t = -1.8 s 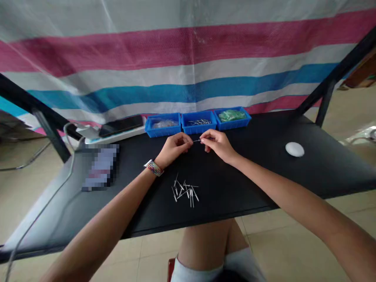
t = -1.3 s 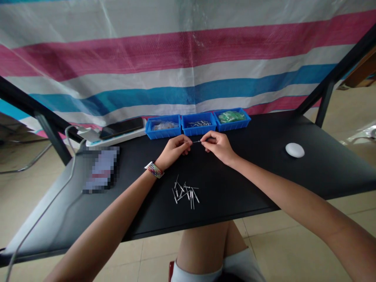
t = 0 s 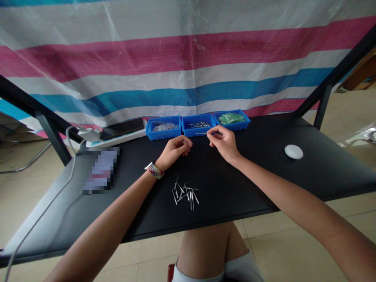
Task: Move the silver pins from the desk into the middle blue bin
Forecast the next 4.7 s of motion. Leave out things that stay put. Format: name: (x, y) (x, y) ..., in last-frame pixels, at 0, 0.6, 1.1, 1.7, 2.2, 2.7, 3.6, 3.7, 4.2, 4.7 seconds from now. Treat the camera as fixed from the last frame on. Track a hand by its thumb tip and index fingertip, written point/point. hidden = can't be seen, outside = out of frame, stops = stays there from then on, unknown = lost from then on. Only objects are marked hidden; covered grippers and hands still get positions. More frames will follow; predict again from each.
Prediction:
silver pin: (176, 183) (176, 183) (182, 177) (189, 170) (194, 147) (196, 143) stops
right hand: (207, 135)/(209, 135) (205, 143)/(203, 145) (187, 191)/(172, 192) (192, 167)/(192, 171) (197, 149)/(200, 147) (199, 144)/(201, 143) stops

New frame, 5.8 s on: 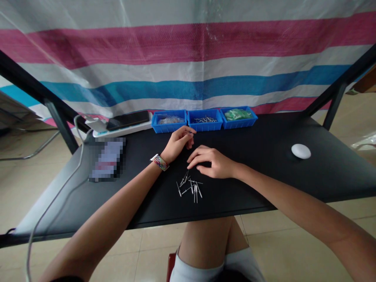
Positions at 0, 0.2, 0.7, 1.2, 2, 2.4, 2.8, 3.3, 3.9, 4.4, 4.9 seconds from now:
silver pin: (185, 177) (185, 176) (194, 164) (201, 139) (202, 137) (202, 138) (202, 137) (202, 138) (202, 138) hidden hidden
left hand: (195, 135)/(196, 133) (194, 134)/(195, 133) (195, 135)/(196, 134) (198, 135)/(196, 144) (200, 140)/(195, 141) (200, 141)/(194, 141) (198, 139)/(195, 140) (199, 139)/(197, 143) (202, 142)/(196, 141) (198, 138)/(195, 139) (196, 136)/(196, 137)
right hand: (198, 166)/(190, 172) (194, 170)/(187, 176) (199, 160)/(199, 164) (207, 143)/(209, 143) (207, 138)/(208, 137) (205, 137)/(208, 140) (205, 137)/(208, 138) (207, 137)/(208, 137) (206, 138)/(209, 137) (217, 121)/(216, 121) (195, 165)/(191, 163)

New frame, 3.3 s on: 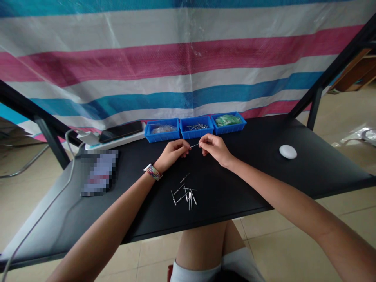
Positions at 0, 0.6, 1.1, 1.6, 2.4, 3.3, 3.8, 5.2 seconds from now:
silver pin: (184, 178) (184, 178) (184, 178) (184, 178) (192, 151) (193, 144) stops
right hand: (199, 145)/(200, 144) (198, 146)/(201, 145) (207, 129)/(207, 129) (189, 173)/(185, 171) (196, 152)/(199, 150) (197, 144)/(199, 144) stops

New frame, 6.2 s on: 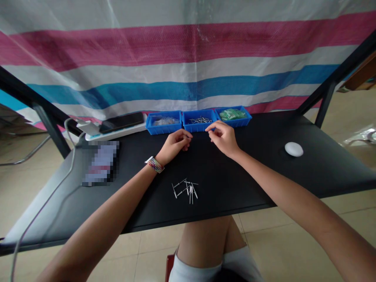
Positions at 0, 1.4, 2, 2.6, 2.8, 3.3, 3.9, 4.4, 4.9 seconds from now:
silver pin: (180, 183) (186, 154) (196, 168) (199, 159) (199, 154) (197, 146) (197, 141) stops
left hand: (193, 140)/(191, 139) (190, 137)/(191, 138) (189, 138)/(191, 138) (190, 139)/(191, 138) (192, 141)/(193, 144) (196, 142)/(192, 149) (195, 144)/(191, 143) stops
right hand: (210, 132)/(207, 134) (194, 159)/(185, 160) (199, 164)/(187, 168) (207, 160)/(198, 157) (203, 157)/(197, 151) (203, 148)/(200, 144) (200, 141)/(201, 142) (201, 142)/(203, 140) (201, 138)/(201, 138)

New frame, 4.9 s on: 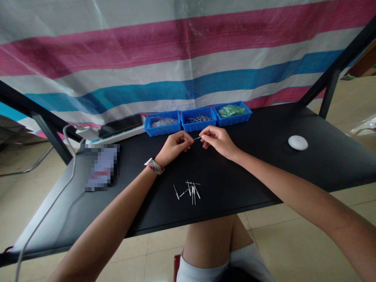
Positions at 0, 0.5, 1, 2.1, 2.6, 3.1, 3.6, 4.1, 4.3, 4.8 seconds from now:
silver pin: (193, 183) (193, 183) (193, 183) (193, 183) (192, 183) (191, 168) (195, 143) (194, 137) stops
right hand: (201, 137)/(201, 137) (201, 137)/(202, 137) (200, 137)/(200, 135) (207, 137)/(204, 139) (193, 177)/(188, 189) (197, 166)/(194, 168) (197, 145)/(200, 144) (198, 141)/(199, 138) (200, 137)/(200, 137) (199, 137)/(200, 136)

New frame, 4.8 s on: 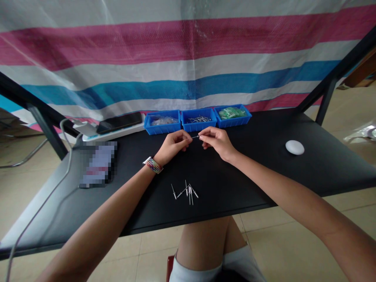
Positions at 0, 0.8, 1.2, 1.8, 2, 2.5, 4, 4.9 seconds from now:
silver pin: (186, 188) (186, 188) (186, 188) (186, 188) (186, 188) (186, 182) (195, 138) (195, 138)
right hand: (199, 137)/(200, 136) (199, 135)/(199, 137) (198, 139)/(200, 138) (208, 129)/(207, 128) (197, 153)/(193, 153) (190, 176)/(190, 179) (199, 137)/(200, 143) (200, 137)/(201, 141)

